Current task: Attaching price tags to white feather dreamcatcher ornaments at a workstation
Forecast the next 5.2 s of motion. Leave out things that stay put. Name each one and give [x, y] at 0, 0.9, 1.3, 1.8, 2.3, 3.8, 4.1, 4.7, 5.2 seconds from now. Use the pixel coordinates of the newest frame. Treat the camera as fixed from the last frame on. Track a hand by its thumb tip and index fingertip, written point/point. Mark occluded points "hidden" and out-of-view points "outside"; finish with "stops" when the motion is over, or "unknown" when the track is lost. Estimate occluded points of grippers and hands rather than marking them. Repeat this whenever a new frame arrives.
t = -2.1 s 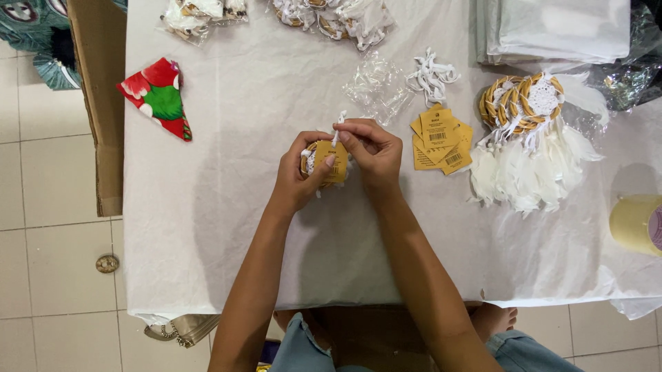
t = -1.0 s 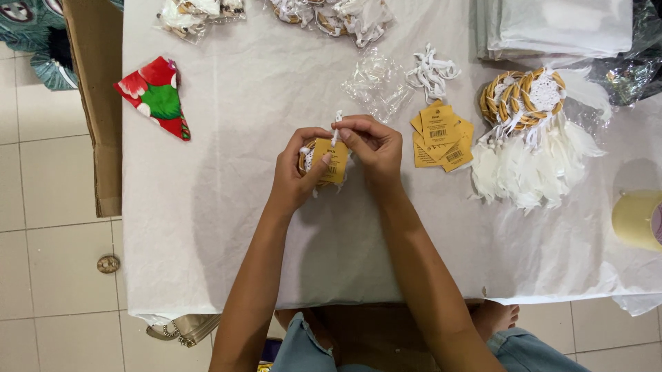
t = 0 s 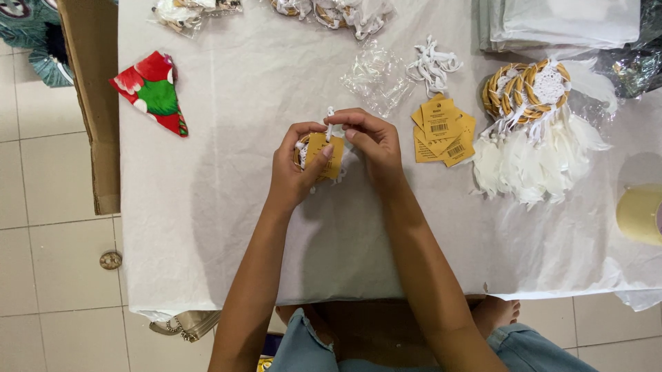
left hand: [331, 149]/[321, 130] [303, 142]/[319, 129] [325, 147]/[318, 130] [326, 149]/[324, 129] [325, 149]/[321, 128] [324, 151]/[324, 134] [328, 153]/[327, 137] [329, 153]/[329, 136] [321, 138]/[323, 137]
right hand: [344, 134]/[329, 119] [341, 140]/[331, 118] [338, 137]/[331, 115] [338, 130]/[334, 117] [343, 133]/[334, 116] [339, 127]/[334, 120] [335, 128]/[336, 120] [337, 126]/[340, 119] [325, 133]/[336, 125]

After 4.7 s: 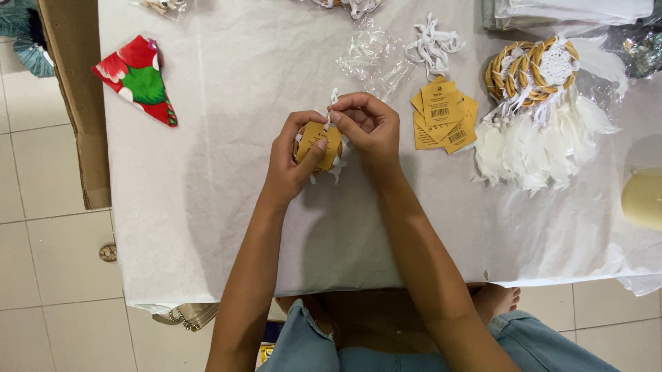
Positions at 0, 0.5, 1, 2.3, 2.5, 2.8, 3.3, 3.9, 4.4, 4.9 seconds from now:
white feather dreamcatcher with yellow tag: [319, 148] [321, 150] [318, 154] [318, 155] [322, 157] [327, 153] [299, 154] [245, 162] [275, 140] [231, 148]
left hand: [325, 142]/[325, 124] [317, 126]/[319, 126] [322, 130]/[323, 130] [326, 131]/[326, 135] [333, 137]/[329, 135] [342, 152]/[336, 123] [300, 175]/[298, 164] [279, 171]/[235, 91] [281, 175]/[309, 181] [226, 200]/[251, 208]
right hand: [333, 113]/[336, 106] [320, 121]/[332, 112] [325, 120]/[334, 114] [339, 99]/[360, 99] [342, 98]/[362, 98] [355, 91]/[372, 94] [319, 76]/[343, 70] [248, 123]/[266, 112] [296, 55]/[314, 57] [243, 69]/[259, 68]

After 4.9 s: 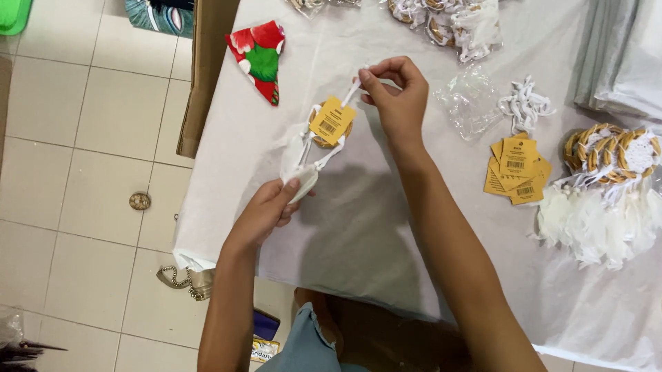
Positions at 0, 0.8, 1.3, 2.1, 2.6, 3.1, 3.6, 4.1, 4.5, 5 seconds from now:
left hand: [298, 180]/[313, 194] [309, 168]/[317, 140] [297, 184]/[299, 161] [292, 203]/[292, 198] [311, 204]/[309, 188] [320, 209]/[313, 210] [358, 219]/[348, 223] [354, 217]/[349, 217] stops
right hand: [361, 71]/[374, 74] [328, 128]/[333, 97] [325, 129]/[328, 97] [327, 127]/[330, 96] [325, 126]/[329, 96] [325, 127]/[331, 92] [357, 146]/[354, 126] [451, 164]/[452, 153] [495, 160]/[535, 162] [498, 163]/[538, 163]

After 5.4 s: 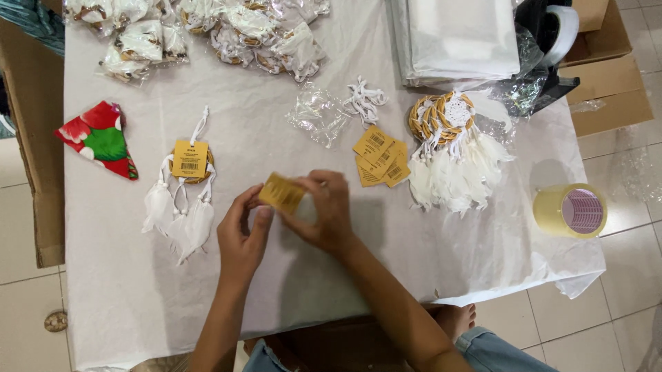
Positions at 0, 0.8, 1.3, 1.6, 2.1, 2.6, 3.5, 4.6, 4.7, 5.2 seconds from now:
yellow barcode price tag: [281, 194] [284, 215] [284, 216] [284, 218] [281, 217] [283, 213] [316, 178] [308, 183] stops
left hand: [265, 208]/[262, 190] [278, 207]/[277, 204] [274, 208]/[272, 204] [274, 211]/[271, 205] [270, 216]/[272, 210] [276, 212]/[280, 205] [295, 182]/[295, 181] [279, 178]/[276, 168] [276, 176]/[272, 164] [293, 185]/[285, 173]
right hand: [277, 210]/[295, 180] [284, 204]/[280, 200] [287, 204]/[282, 203] [286, 208]/[283, 202] [285, 212]/[280, 206] [286, 205]/[279, 203] [326, 172]/[332, 156] [315, 179]/[322, 165] stops

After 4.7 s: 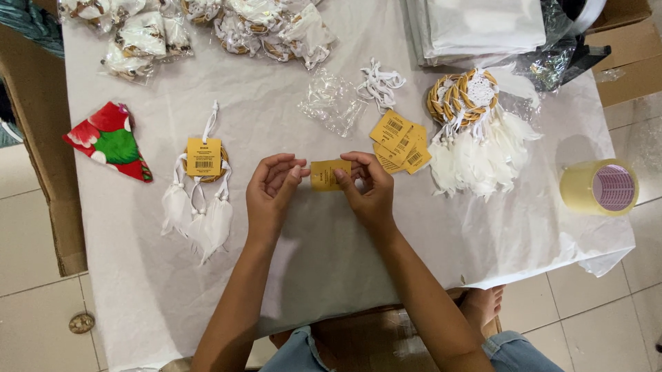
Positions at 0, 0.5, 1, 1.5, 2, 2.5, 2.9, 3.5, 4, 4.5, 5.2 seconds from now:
yellow barcode price tag: [330, 175] [328, 177] [329, 179] [335, 173] [330, 177] [327, 179] [326, 180] [328, 191] [321, 191] stops
white feather dreamcatcher with wicker ring: [479, 92] [479, 92] [479, 92] [479, 92] [479, 92] [479, 92] [479, 92] [479, 92] [492, 90] [486, 146] [368, 194]
left hand: [298, 169]/[293, 157] [316, 177]/[306, 166] [316, 179]/[306, 169] [295, 170]/[281, 160] [317, 178]/[301, 159] [311, 176]/[298, 159] [307, 176]/[298, 162] [320, 178]/[323, 174] [320, 176]/[313, 164] [314, 178]/[308, 159] [337, 191]/[344, 181]
right hand: [338, 170]/[344, 155] [337, 170]/[342, 156] [335, 171]/[340, 157] [341, 169]/[348, 157] [333, 174]/[343, 163] [330, 175]/[341, 167] [328, 177]/[338, 169] [435, 127]/[440, 125] [469, 94]/[499, 106] [524, 148]/[501, 158] [381, 177]/[372, 188]

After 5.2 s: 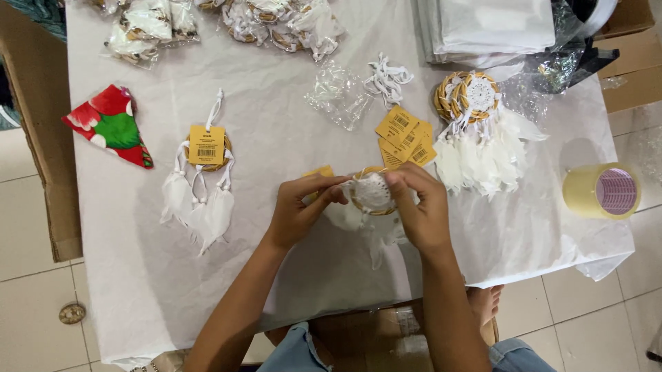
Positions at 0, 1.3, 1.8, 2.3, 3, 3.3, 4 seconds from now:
white feather dreamcatcher with wicker ring: [373, 192] [434, 164] [375, 182] [405, 159] [400, 167] [346, 195] [313, 174]
left hand: [343, 188]/[350, 178] [291, 169]/[289, 171] [364, 215]/[346, 229] [354, 204]/[346, 222] [304, 176]/[318, 181] [337, 189]/[328, 197] [295, 165]/[294, 183]
right hand: [388, 176]/[378, 186] [464, 151]/[447, 165] [398, 159]/[386, 188] [428, 132]/[405, 146] [416, 147]/[414, 170] [350, 177]/[344, 176] [376, 190]/[359, 178]

